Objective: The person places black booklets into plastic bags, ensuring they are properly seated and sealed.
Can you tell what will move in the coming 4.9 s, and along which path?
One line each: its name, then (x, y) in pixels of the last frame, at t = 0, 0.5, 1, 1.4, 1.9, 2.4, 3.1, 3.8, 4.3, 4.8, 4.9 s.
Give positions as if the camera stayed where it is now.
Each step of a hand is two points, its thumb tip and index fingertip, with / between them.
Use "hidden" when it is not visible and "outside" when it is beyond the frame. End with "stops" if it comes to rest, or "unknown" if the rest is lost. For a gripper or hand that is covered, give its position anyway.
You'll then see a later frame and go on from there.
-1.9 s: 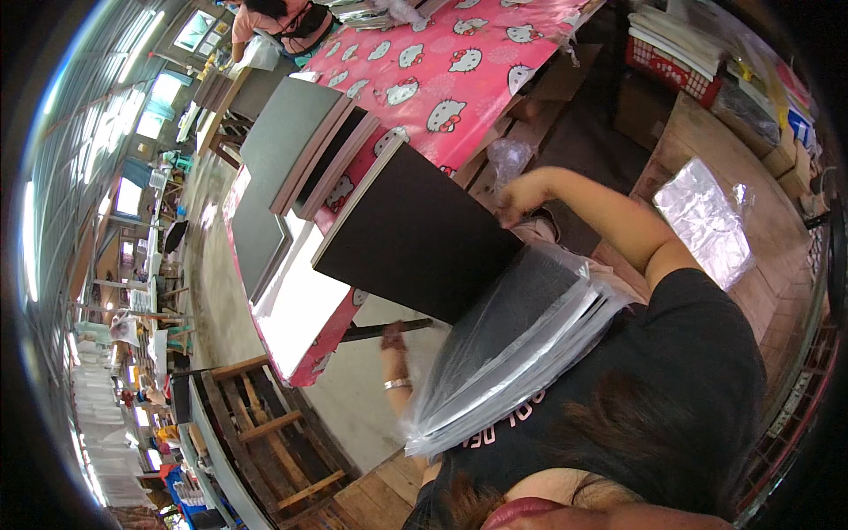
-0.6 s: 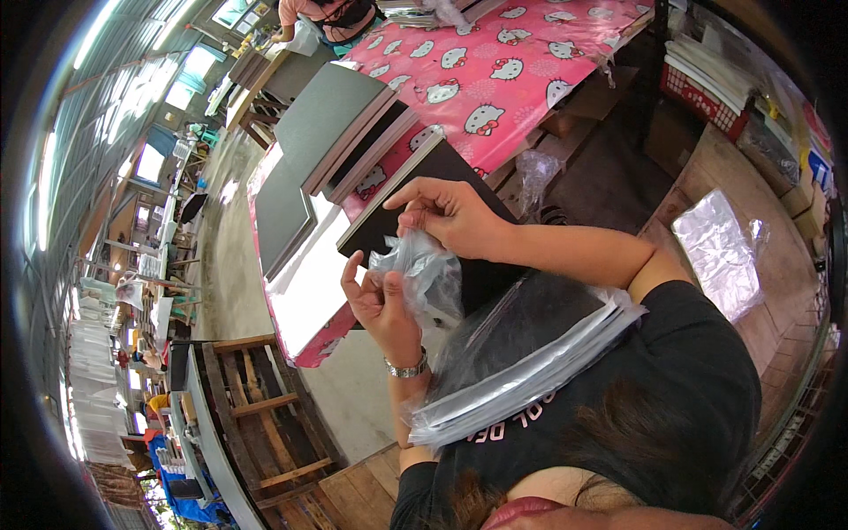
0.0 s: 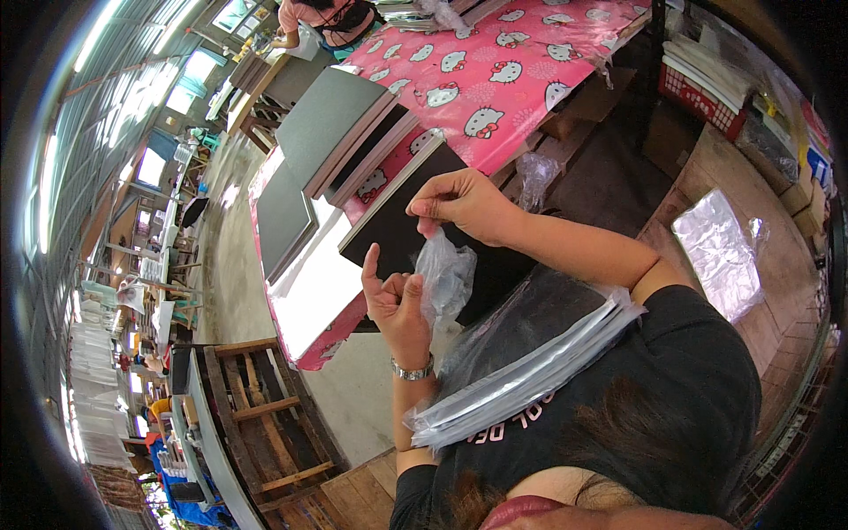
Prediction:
thin black and white booklet: (404, 232) (404, 232) (404, 232) (404, 232) (404, 232) (452, 247) (462, 290) (497, 322) (506, 349) (509, 342) (509, 342)
clear plastic bag: (444, 278) (455, 273) (453, 287) (468, 253) (436, 274) (409, 223) (462, 290) (497, 322) (506, 349) (509, 342) (509, 342)
bunch of clear plastic bags: (313, 278) (313, 278) (313, 278) (313, 278) (313, 278) (313, 278) (313, 278) (313, 278) (303, 288) (247, 292) (167, 371)
left hand: (421, 273)/(377, 248) (423, 269)/(383, 240) (355, 313)/(368, 314) (425, 340)/(422, 323) (352, 334)/(356, 310) (350, 275)/(338, 258) (423, 341)/(431, 335) (345, 284)/(340, 283) (349, 281)/(343, 280) (264, 274)/(263, 270) (311, 280)/(304, 270)
right hand: (415, 217)/(413, 219) (418, 233)/(423, 233) (503, 254)/(463, 243) (471, 166)/(465, 172) (487, 229)/(485, 234) (463, 159)/(438, 136) (540, 236)/(522, 234) (504, 238)/(498, 236) (522, 330)/(505, 332) (356, 252)/(306, 230) (350, 281)/(278, 267)

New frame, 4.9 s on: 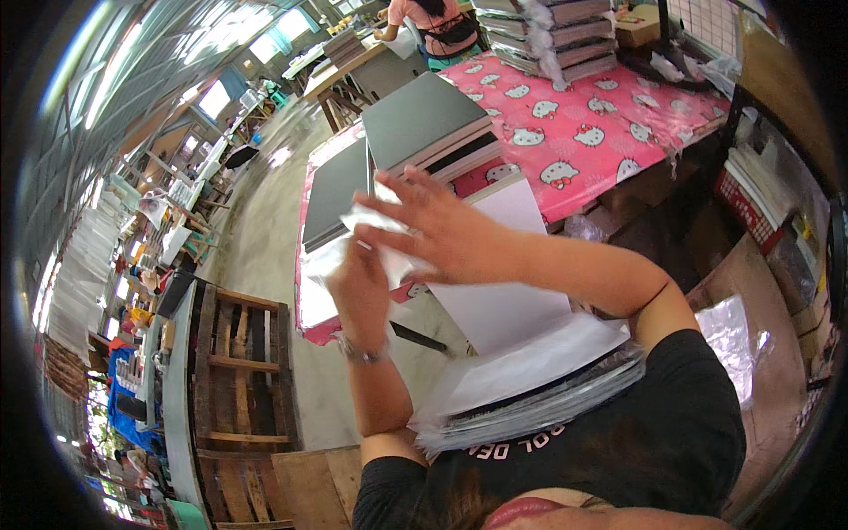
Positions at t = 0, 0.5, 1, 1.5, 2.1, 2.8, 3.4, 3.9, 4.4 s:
bunch of clear plastic bags: (360, 241) (466, 328) (466, 304) (477, 348) (459, 273) (454, 290) (463, 286) (489, 262) (499, 269)
left hand: (370, 256)/(366, 245) (447, 327)/(447, 311) (460, 252)/(473, 261) (450, 255)/(466, 269) (428, 281)/(422, 257) (433, 242)/(435, 236) (438, 252)/(437, 244) (423, 223)/(429, 222) (441, 247)/(436, 259)
right hand: (413, 268)/(362, 228) (491, 276)/(485, 269) (444, 324)/(442, 317) (455, 306)/(461, 302) (485, 193)/(501, 213) (467, 209)/(468, 192) (468, 206)/(491, 211) (472, 205)/(478, 212) (474, 203)/(475, 216)

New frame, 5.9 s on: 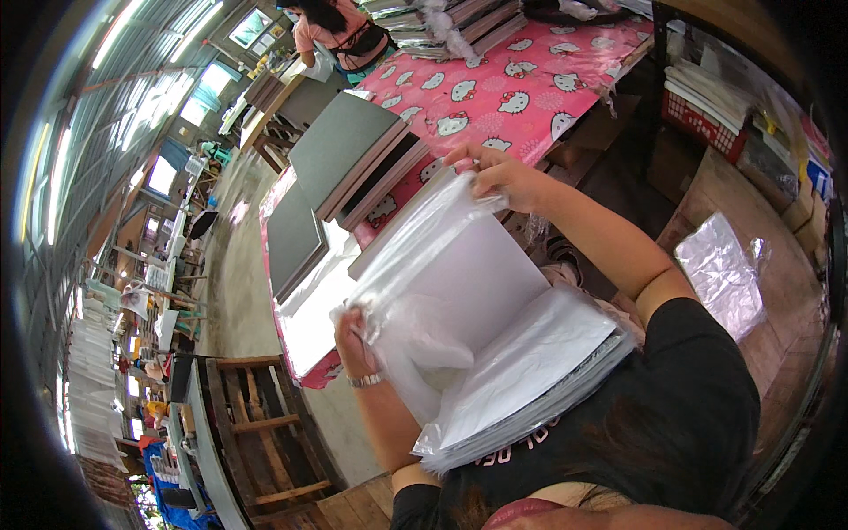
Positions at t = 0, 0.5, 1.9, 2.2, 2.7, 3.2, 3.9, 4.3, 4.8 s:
thin black and white booklet: (453, 272) (468, 308) (538, 357) stops
bunch of clear plastic bags: (411, 311) (416, 349) (431, 317) (435, 317) (439, 317) (449, 356) (423, 334) (444, 312) (423, 324)
left hand: (353, 311)/(353, 302) (373, 341)/(365, 336) (388, 295)/(381, 275) (384, 289)/(370, 282) (385, 289)/(376, 278) (364, 369)/(372, 346) (350, 390)/(370, 353) (369, 361)/(382, 337) (358, 292)/(345, 278)
right hand: (472, 194)/(445, 171) (510, 230)/(489, 214) (415, 279)/(389, 245) (402, 266)/(403, 259) (387, 251)/(392, 255) (509, 319)/(499, 322) (474, 262)/(481, 266) (475, 197)/(464, 198) (467, 193)/(445, 174)

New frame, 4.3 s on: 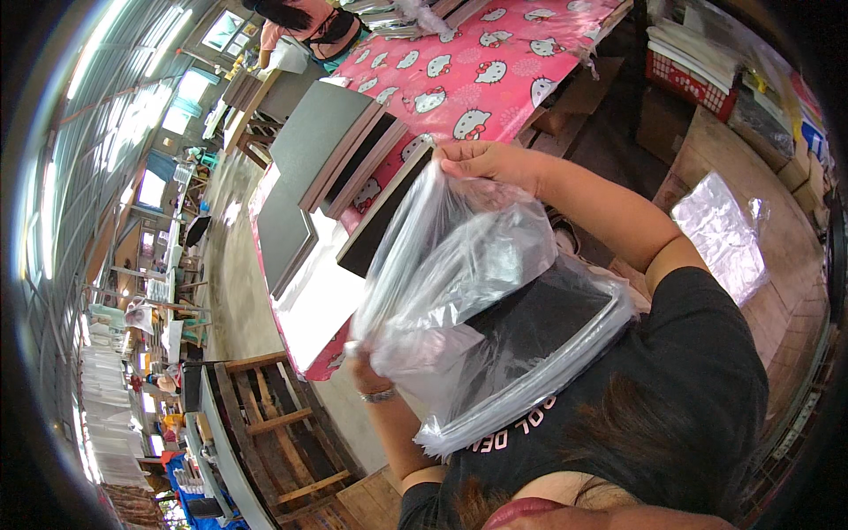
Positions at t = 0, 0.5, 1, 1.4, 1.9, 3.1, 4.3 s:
thin black and white booklet: (437, 241) (449, 247) (464, 291) (491, 311) (519, 339) stops
bunch of clear plastic bags: (435, 291) (418, 305) (431, 356) (412, 342) (383, 320) (422, 298) (457, 287)
left hand: (366, 348)/(377, 323) (350, 279)/(335, 266) (397, 331)/(400, 336) (464, 337)/(466, 334) (378, 325)/(370, 295) (380, 280)/(359, 298) (442, 366)/(443, 355)
right hand: (453, 170)/(442, 172) (449, 167)/(425, 150) (522, 222)/(507, 219) (553, 251)/(549, 252) (475, 322)/(447, 307) (398, 251)/(397, 245) (451, 205)/(461, 213)

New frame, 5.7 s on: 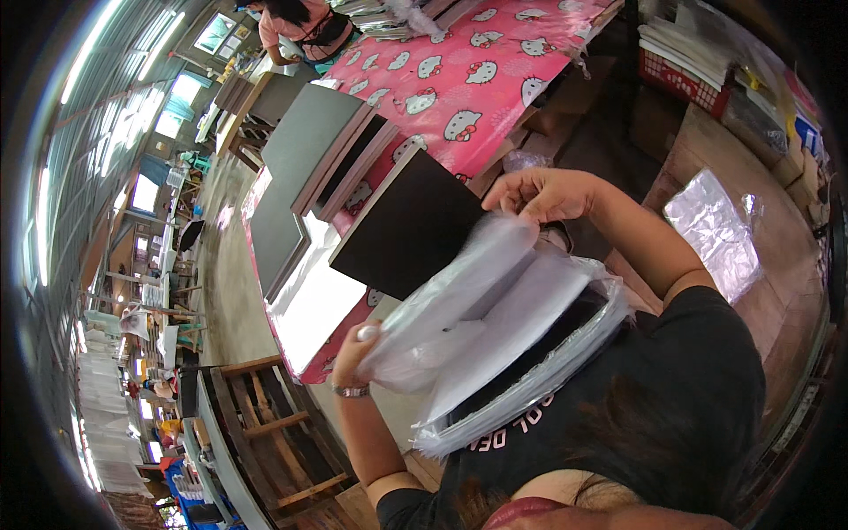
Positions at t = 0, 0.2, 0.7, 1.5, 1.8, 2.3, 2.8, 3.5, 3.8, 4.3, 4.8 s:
thin black and white booklet: (450, 294) (470, 312) (504, 328) (510, 334) stops
bunch of clear plastic bags: (413, 351) (429, 365) (412, 381) (416, 300) (412, 302) (410, 302) (415, 286) (408, 315) (420, 294) (407, 298) (408, 288)
left hand: (379, 335)/(382, 327) (443, 338)/(445, 328) (375, 357)/(369, 350) (355, 276)/(353, 263) (354, 279)/(345, 271) (354, 279)/(346, 282) (351, 268)/(349, 277) (332, 303)/(342, 294) (365, 276)/(351, 283) (375, 280)/(367, 275) (373, 272)/(353, 274)
right hand: (519, 217)/(490, 209) (535, 243)/(521, 239) (525, 272)/(530, 259) (380, 257)/(362, 239) (361, 257)/(363, 251) (360, 256)/(367, 253) (353, 234)/(364, 240) (405, 288)/(401, 281) (379, 255)/(379, 247) (361, 242)/(376, 249) (361, 223)/(371, 224)

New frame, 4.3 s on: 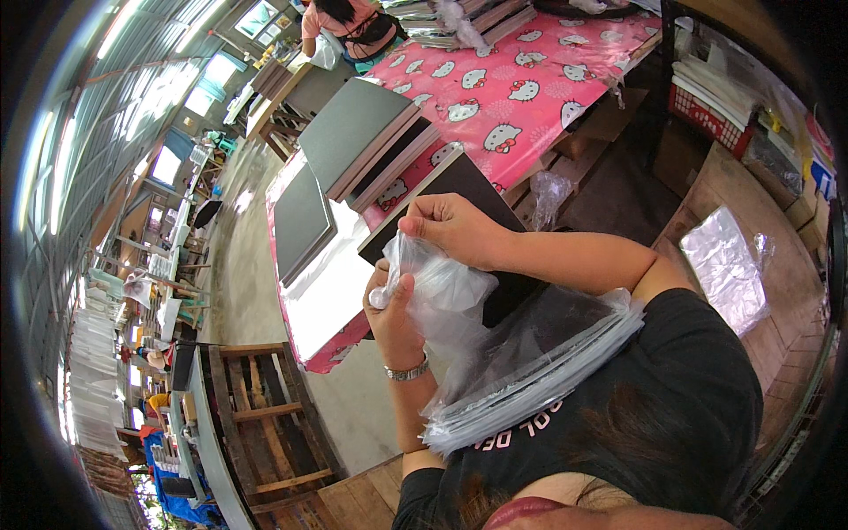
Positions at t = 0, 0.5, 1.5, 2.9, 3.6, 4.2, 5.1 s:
thin black and white booklet: (464, 258) (464, 258) (464, 258) (464, 258) (468, 253) (491, 285) (517, 335)
bunch of clear plastic bags: (437, 291) (439, 283) (439, 308) (425, 300) (427, 320) (431, 307) (438, 280)
left hand: (408, 270)/(401, 265) (407, 263)/(386, 263) (408, 294)/(381, 263) (358, 317)/(362, 306) (370, 293)/(356, 273) (463, 334)/(464, 331) (405, 271)/(393, 242)
right hand: (401, 231)/(414, 241) (402, 213)/(410, 216) (417, 249)/(424, 246) (502, 245)/(499, 248) (485, 185)/(472, 173) (570, 263)/(557, 262) (420, 246)/(392, 211)

